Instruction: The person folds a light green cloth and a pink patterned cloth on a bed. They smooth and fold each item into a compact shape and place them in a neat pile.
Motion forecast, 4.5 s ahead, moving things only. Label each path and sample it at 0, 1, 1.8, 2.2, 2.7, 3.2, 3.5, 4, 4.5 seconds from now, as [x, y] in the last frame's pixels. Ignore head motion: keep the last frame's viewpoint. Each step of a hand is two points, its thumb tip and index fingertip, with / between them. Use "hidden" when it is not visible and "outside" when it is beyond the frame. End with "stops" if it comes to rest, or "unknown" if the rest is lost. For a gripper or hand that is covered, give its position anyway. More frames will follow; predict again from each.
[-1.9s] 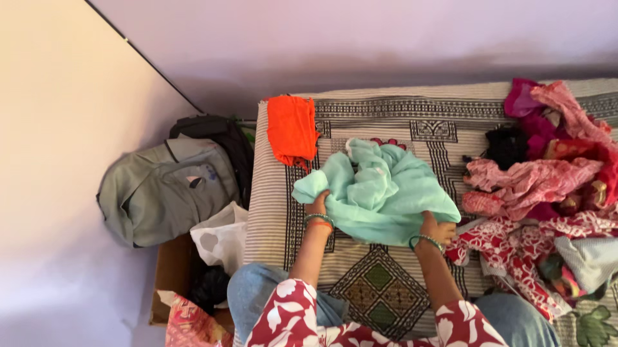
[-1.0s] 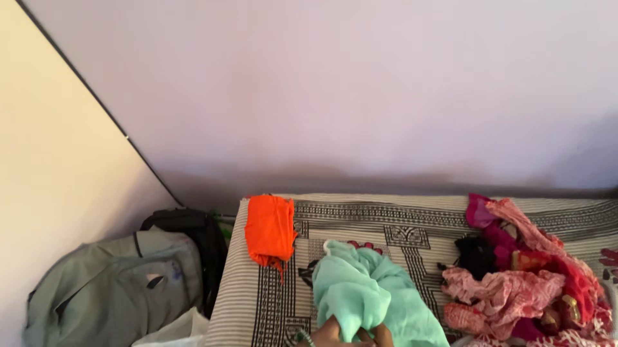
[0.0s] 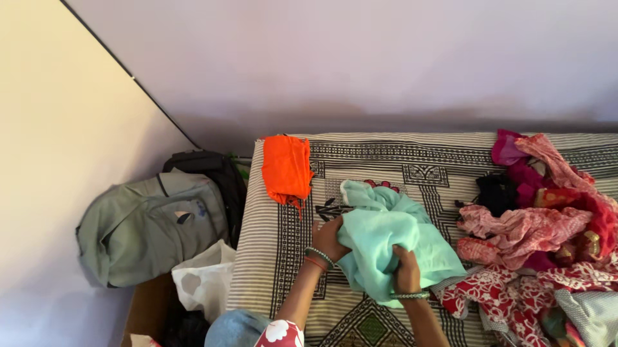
light green cloth: [391, 243] [390, 238] [390, 212] [394, 201] [404, 179] [414, 143] [426, 114] [387, 204] [374, 227]
left hand: [362, 245]/[354, 214] [320, 215]/[325, 212] [331, 198]/[338, 193] [333, 191]/[342, 184] [348, 165]/[354, 154] [368, 102]/[375, 101] [364, 77]/[378, 74] [335, 206]/[345, 205] [321, 284]/[320, 277]
right hand: [401, 248]/[393, 242] [411, 236]/[417, 236] [397, 231]/[427, 200] [397, 219]/[440, 186] [407, 186]/[449, 155] [441, 128]/[453, 101] [472, 93]/[486, 68] [429, 230]/[434, 211] [393, 293]/[391, 269]

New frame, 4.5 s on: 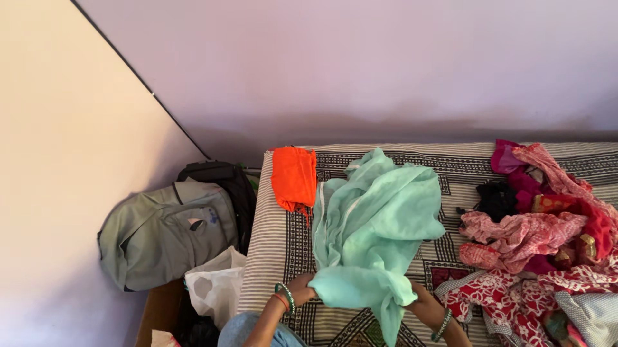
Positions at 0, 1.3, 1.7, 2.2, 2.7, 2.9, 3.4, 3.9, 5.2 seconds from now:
light green cloth: [375, 234] [377, 216] [379, 214] [379, 228] [378, 225] [378, 213] [373, 207] [361, 243] [357, 207]
left hand: [323, 291]/[323, 284] [348, 259]/[316, 243] [337, 255]/[329, 245] [334, 264]/[326, 264] [333, 253]/[332, 259] [330, 231]/[335, 233] [328, 255]/[333, 241] [326, 298]/[326, 282] [299, 216]/[303, 215]
right hand: [394, 299]/[392, 275] [387, 263]/[405, 259] [407, 269]/[410, 257] [408, 278]/[411, 281] [399, 275]/[401, 278] [407, 241]/[410, 240] [427, 256]/[419, 233] [430, 303]/[409, 285] [428, 224]/[421, 220]

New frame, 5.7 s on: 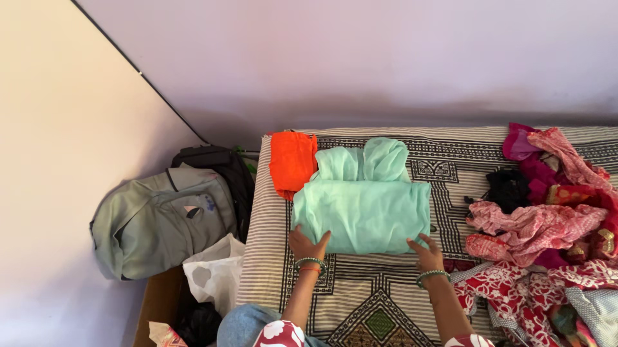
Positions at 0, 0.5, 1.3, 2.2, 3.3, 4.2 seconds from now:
light green cloth: [362, 203] [364, 203] [370, 228] [408, 144] [375, 245] [378, 191]
left hand: [329, 234]/[297, 226] [338, 243]/[316, 229] [338, 255]/[339, 254] [354, 161]/[358, 154] [334, 273]/[333, 263] [354, 249]/[357, 231]
right hand: [409, 241]/[419, 235] [409, 240]/[409, 245] [408, 261]/[404, 261] [471, 175]/[465, 154] [417, 291]/[411, 285] [395, 255]/[396, 232]

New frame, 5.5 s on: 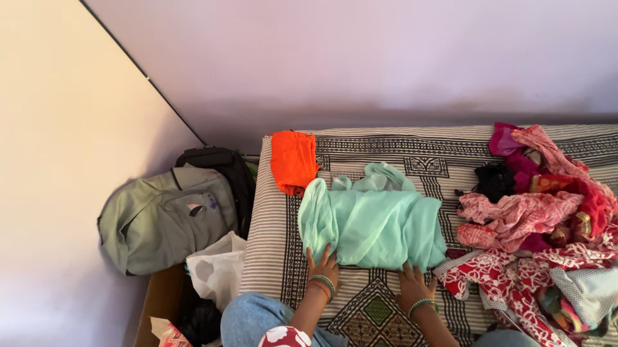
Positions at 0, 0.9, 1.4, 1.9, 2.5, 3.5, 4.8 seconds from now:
light green cloth: [372, 224] [370, 237] [370, 240] [370, 215] [365, 206] [391, 218] [348, 210]
left hand: [338, 280]/[333, 266] [338, 289]/[335, 281] [332, 271]/[333, 261] [335, 215]/[331, 193] [341, 237]/[334, 210] [358, 253]/[351, 224] [352, 224]/[333, 208]
right hand: [399, 298]/[401, 273] [402, 314]/[404, 291] [414, 291]/[417, 280] [415, 221]/[415, 198] [401, 237]/[436, 229] [448, 232]/[458, 227] [355, 237]/[351, 218]

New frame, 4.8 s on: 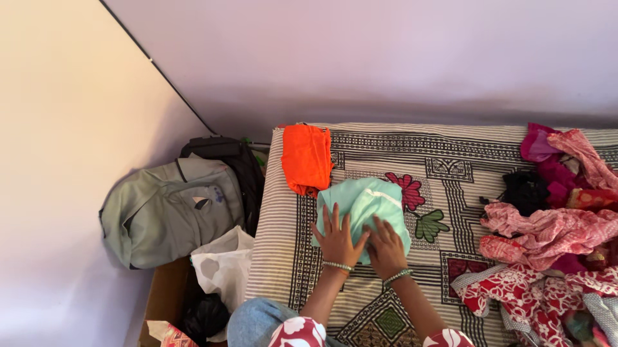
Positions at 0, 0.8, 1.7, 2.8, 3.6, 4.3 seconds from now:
light green cloth: [363, 217] [362, 226] [380, 241] [381, 233] [387, 233] [381, 179]
left hand: [367, 233]/[347, 214] [339, 236]/[339, 232] [351, 237]/[338, 222] [341, 211]/[334, 213] [352, 219]/[348, 228] [342, 167]/[351, 173]
right hand: [369, 247]/[365, 226] [377, 243]/[399, 234] [410, 264]/[418, 255] [390, 240]/[412, 206] [411, 232]/[436, 240] [400, 185]/[394, 186]

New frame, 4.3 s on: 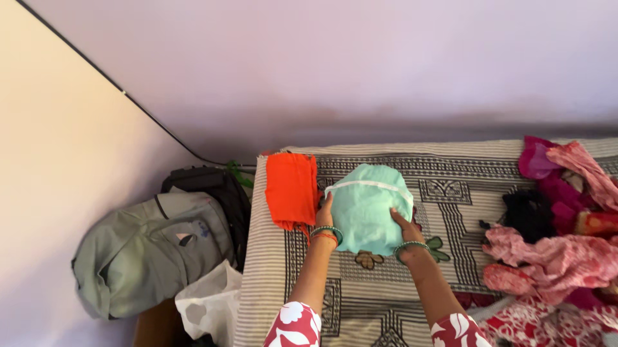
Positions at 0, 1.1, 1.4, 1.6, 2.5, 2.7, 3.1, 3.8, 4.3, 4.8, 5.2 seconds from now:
light green cloth: [370, 208] [349, 195] stops
pink patterned cloth: [560, 257] [560, 257] [560, 257] [560, 257] [560, 257] [560, 257] [560, 257] [554, 261] [539, 289] [505, 301] [473, 292]
left hand: [328, 193]/[339, 197] [360, 252]/[346, 228] [357, 280]/[353, 252] [361, 291]/[356, 264] [350, 314]/[333, 284] [353, 315]/[338, 285] [356, 315]/[341, 284] [362, 315]/[346, 284] [374, 323]/[355, 288] [335, 310]/[340, 291] [299, 302]/[302, 283]
right hand: [392, 212]/[386, 211] [378, 263]/[392, 243] [368, 276]/[379, 251] [371, 287]/[383, 261] [398, 318]/[420, 295] [422, 313]/[446, 293] [486, 297]/[530, 287] [469, 274]/[483, 265] [364, 302]/[376, 282] [339, 335]/[339, 312] [404, 309]/[410, 300]

